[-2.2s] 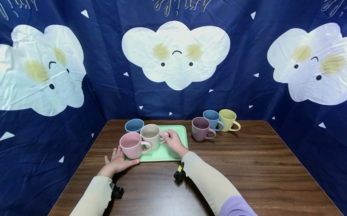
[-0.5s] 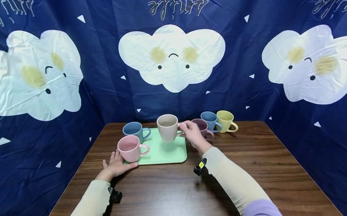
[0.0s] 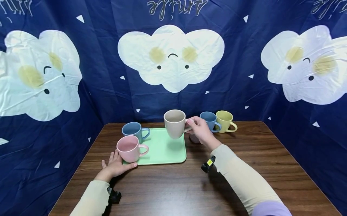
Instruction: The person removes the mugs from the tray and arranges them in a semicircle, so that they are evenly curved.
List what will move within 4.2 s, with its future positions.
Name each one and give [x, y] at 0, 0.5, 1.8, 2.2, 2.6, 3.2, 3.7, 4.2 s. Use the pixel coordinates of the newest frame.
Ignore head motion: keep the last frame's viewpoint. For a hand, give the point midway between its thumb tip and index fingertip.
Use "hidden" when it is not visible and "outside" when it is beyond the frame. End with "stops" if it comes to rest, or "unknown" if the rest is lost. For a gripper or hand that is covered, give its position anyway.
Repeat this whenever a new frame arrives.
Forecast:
beige mug: [175, 124] [189, 115] [219, 106] [226, 106] [232, 106] [240, 108] [244, 110] [244, 114]
right hand: [183, 121] [197, 114] [227, 107] [234, 107] [241, 107] [248, 110] [251, 113] [251, 116]

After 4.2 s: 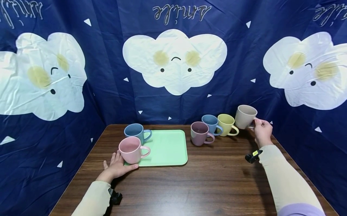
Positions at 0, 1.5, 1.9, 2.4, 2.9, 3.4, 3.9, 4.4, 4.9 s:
beige mug: [246, 117] [243, 128] stops
right hand: [253, 120] [250, 132] [249, 132] [249, 132] [251, 130] [248, 114] [223, 105] [191, 110] [163, 125]

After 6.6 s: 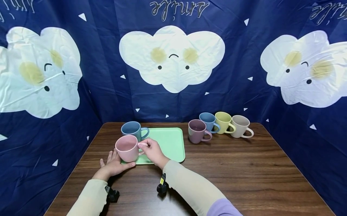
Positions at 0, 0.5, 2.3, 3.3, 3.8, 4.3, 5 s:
pink mug: [127, 148] [135, 145] [171, 136] [189, 127] [200, 122] [214, 116] [237, 111]
right hand: [133, 146] [141, 142] [177, 134] [197, 125] [208, 120] [222, 115] [245, 112]

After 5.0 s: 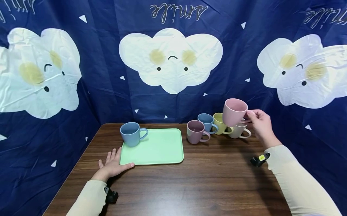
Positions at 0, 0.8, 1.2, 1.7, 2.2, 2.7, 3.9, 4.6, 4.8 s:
pink mug: [235, 112] [256, 113] [261, 114] [263, 120] [261, 125] [258, 129] [254, 135] stops
right hand: [243, 112] [266, 114] [271, 117] [272, 122] [269, 128] [265, 133] [259, 139] [253, 141] [255, 141]

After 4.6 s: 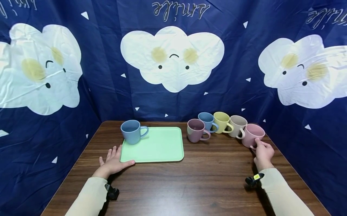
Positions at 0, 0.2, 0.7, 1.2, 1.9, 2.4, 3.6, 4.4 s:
blue mug: [131, 132] [131, 132] [131, 132] [131, 132] [131, 132] [131, 132] [133, 132] [146, 133]
right hand: [253, 140] [255, 140] [261, 124] [225, 109] [169, 108] [147, 119] [139, 129] [154, 129]

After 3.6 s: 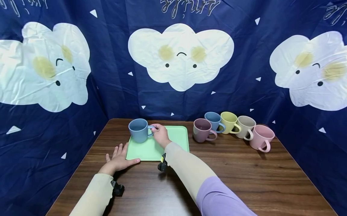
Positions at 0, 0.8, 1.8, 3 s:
blue mug: [139, 130] [152, 131] [176, 133] [200, 140]
right hand: [146, 127] [160, 127] [184, 130] [209, 138]

